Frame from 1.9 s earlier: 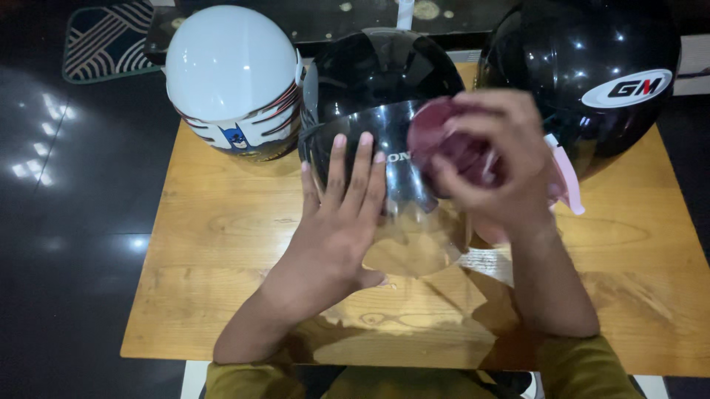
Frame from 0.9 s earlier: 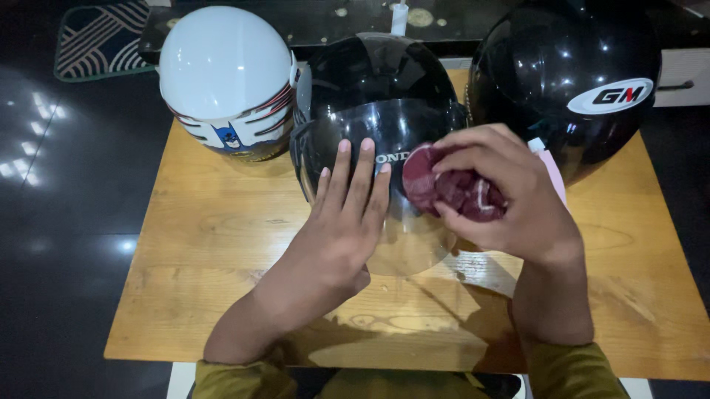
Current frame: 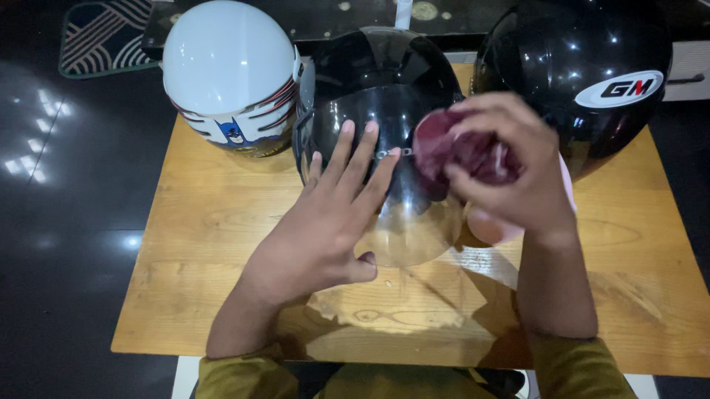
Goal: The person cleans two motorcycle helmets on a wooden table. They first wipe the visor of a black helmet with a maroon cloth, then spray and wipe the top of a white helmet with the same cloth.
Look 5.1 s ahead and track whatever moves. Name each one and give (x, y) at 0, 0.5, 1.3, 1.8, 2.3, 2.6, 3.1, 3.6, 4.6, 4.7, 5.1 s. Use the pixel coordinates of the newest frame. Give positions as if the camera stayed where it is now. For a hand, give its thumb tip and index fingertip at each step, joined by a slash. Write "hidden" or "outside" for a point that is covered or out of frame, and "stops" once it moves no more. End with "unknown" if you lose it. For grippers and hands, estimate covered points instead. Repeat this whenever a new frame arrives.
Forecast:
maroon cloth: (464, 152) (483, 121) (483, 124) (473, 161) (482, 178) (468, 191) (463, 180) (485, 126) (439, 192) (462, 152) (463, 156)
left hand: (367, 262)/(391, 153) (367, 277)/(384, 156) (374, 284)/(379, 143) (371, 286)/(379, 144) (372, 283)/(380, 143) (371, 282)/(382, 143) (374, 283)/(387, 142) (379, 281)/(392, 145) stops
right hand: (450, 171)/(457, 133) (460, 142)/(474, 110) (454, 151)/(469, 116) (463, 186)/(466, 150) (474, 203)/(471, 156) (456, 213)/(459, 172) (444, 208)/(453, 164) (444, 167)/(460, 119) (430, 210)/(433, 172) (436, 185)/(443, 147) (439, 189)/(453, 150)

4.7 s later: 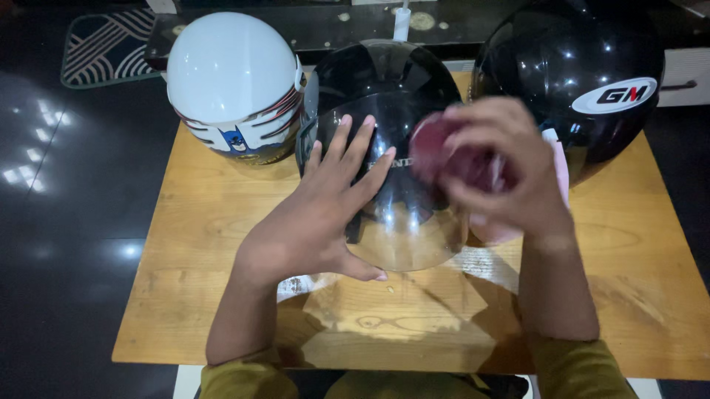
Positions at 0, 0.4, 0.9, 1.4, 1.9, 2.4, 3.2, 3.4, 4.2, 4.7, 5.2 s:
maroon cloth: (461, 155) (463, 159) (473, 138) (454, 160) (441, 182) (459, 146) (436, 170) (410, 191) (410, 187) (409, 220) (403, 223)
left hand: (379, 285)/(392, 149) (380, 286)/(393, 151) (379, 285)/(393, 151) (378, 285)/(393, 150) (379, 287)/(394, 152) (380, 287)/(395, 151) (381, 280)/(349, 132) (383, 284)/(355, 135) (391, 279)/(359, 140) (383, 258)/(360, 128) (363, 226)/(359, 126)
right hand: (436, 187)/(443, 150) (439, 191)/(453, 153) (449, 173)/(472, 131) (437, 182)/(454, 147) (428, 197)/(451, 166) (431, 176)/(456, 144) (412, 200)/(431, 164) (401, 200)/(419, 170) (398, 209)/(414, 181) (402, 237)/(415, 217) (385, 252)/(394, 228)

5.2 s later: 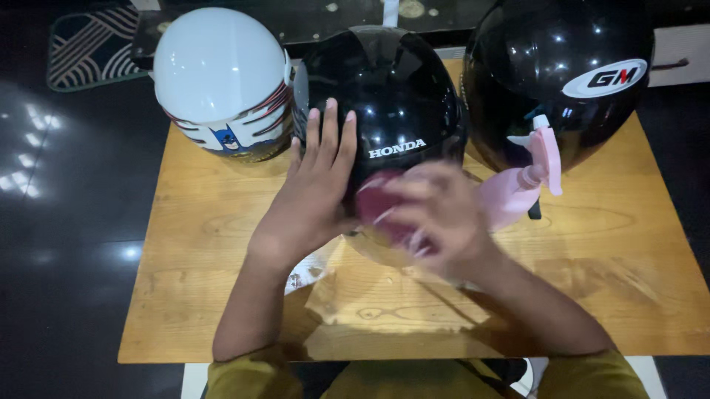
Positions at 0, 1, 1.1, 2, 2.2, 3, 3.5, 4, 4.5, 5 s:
maroon cloth: (397, 211) (343, 224) (291, 211) (285, 196) (285, 196) (285, 196) (285, 196) (305, 188) (221, 183) (223, 220)
black Honda helmet: (379, 131) (372, 136) (370, 137) (379, 116) (383, 110) (394, 82) (394, 80) (382, 89) stops
left hand: (359, 216)/(350, 115) (360, 233)/(318, 205) (324, 222)/(295, 193) (354, 177)/(292, 124) (352, 165)/(297, 114) (349, 127)/(314, 94) (349, 122)/(314, 90) (329, 226)/(310, 177) (261, 208)/(234, 188) (221, 177)/(190, 157)
right hand: (380, 240)/(389, 216) (411, 164)/(430, 96) (410, 166)/(431, 96) (402, 174)/(465, 107) (403, 165)/(469, 104) (408, 132)/(474, 82) (407, 127)/(473, 77) (340, 199)/(355, 150) (269, 195)/(267, 145) (250, 145)/(288, 94)

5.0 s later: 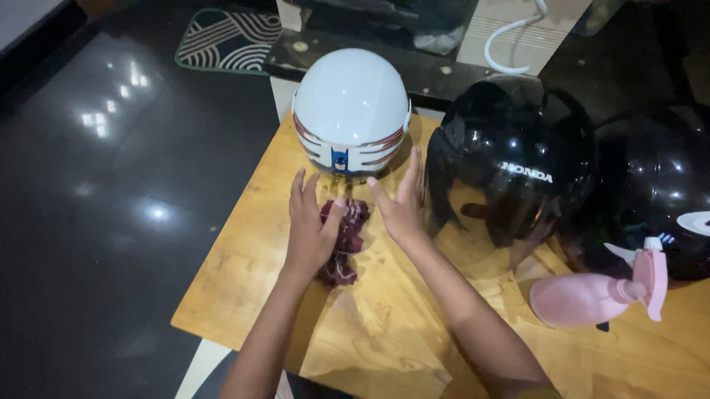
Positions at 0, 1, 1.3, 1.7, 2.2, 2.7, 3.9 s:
maroon cloth: (343, 242) (343, 242) (343, 242) (343, 242) (343, 242) (352, 305) (293, 251)
white Batman helmet: (352, 114) (350, 123) (352, 129) (358, 153) (362, 187) (371, 204) (375, 219)
left hand: (340, 204)/(315, 176) (331, 146)/(295, 124) (338, 159)/(293, 132) (345, 190)/(298, 160) (328, 235)/(299, 206) (371, 332)/(320, 273) (295, 226)/(290, 187)
right hand: (369, 180)/(417, 145) (341, 171)/(406, 133) (337, 181)/(409, 143) (344, 208)/(421, 168) (355, 254)/(433, 203) (379, 269)/(445, 218) (385, 289)/(449, 227)

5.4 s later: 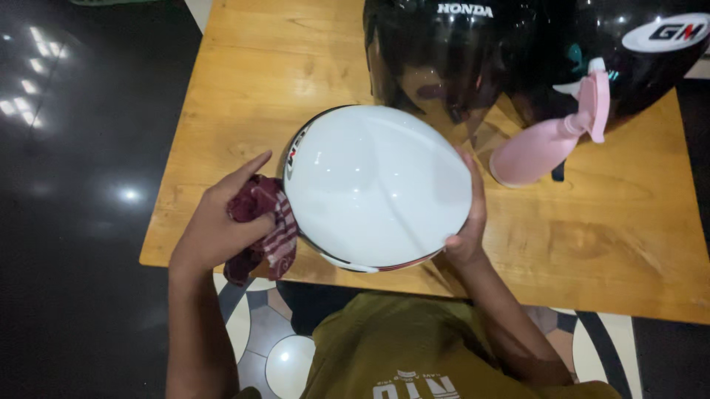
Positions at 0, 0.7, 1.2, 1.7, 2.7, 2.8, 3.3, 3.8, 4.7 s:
maroon cloth: (262, 225) (335, 219) (333, 134) (338, 155) (352, 113) (352, 113) (352, 113) (352, 113) (319, 138)
black Honda helmet: (446, 44) (446, 44) (446, 44) (446, 44) outside outside outside (312, 0) (314, 12)
white Batman helmet: (377, 188) (450, 201) (449, 189) (446, 192) (446, 192) (446, 192) (446, 192) (446, 192) (438, 190)
left hand: (269, 223)/(272, 163) (345, 212)/(344, 151) (321, 127)/(316, 99) (350, 148)/(337, 110) (435, 44)/outside (426, 48)/outside (343, 50)/outside (319, 41)/outside (315, 156)/(299, 121)
right hand: (448, 241)/(465, 153) (550, 205)/(558, 165) (526, 201)/(535, 160) (512, 147)/(525, 89) (459, 50)/outside (452, 56)/outside (379, 66)/outside (362, 70)/outside (439, 190)/(453, 99)

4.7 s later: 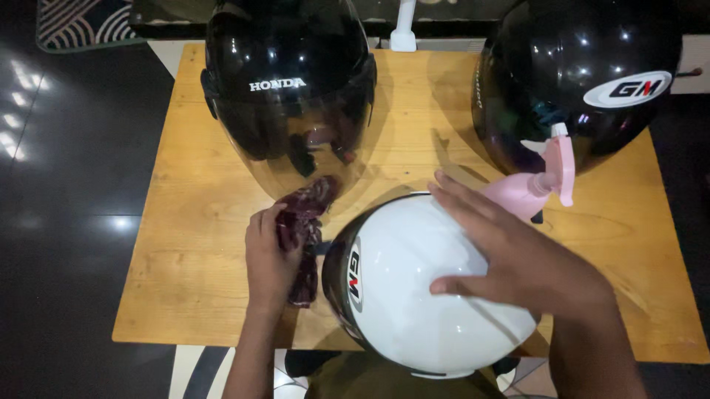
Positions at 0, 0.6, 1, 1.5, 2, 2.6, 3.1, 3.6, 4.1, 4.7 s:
maroon cloth: (304, 232) (303, 249) (258, 266) (368, 279) (364, 291) (384, 270) (394, 221) (380, 229) (320, 178) (294, 153)
white Batman helmet: (429, 285) (431, 287) (431, 283) (437, 291) (431, 258) (438, 235) stops
left hand: (300, 235)/(282, 203) (304, 266)/(296, 234) (260, 262)/(220, 221) (369, 346)/(375, 227) (368, 332)/(365, 255) (393, 270)/(374, 218) (391, 207)/(375, 153) (379, 220)/(369, 176) (324, 172)/(296, 124) (310, 162)/(268, 112)
right hand: (431, 289)/(437, 187) (447, 347)/(442, 211) (446, 332)/(437, 223) (442, 331)/(495, 254) (465, 242)/(496, 187) (471, 266)/(503, 185) (481, 246)/(490, 180) (466, 230)/(480, 169) (379, 151)/(395, 66) (358, 141)/(371, 69)

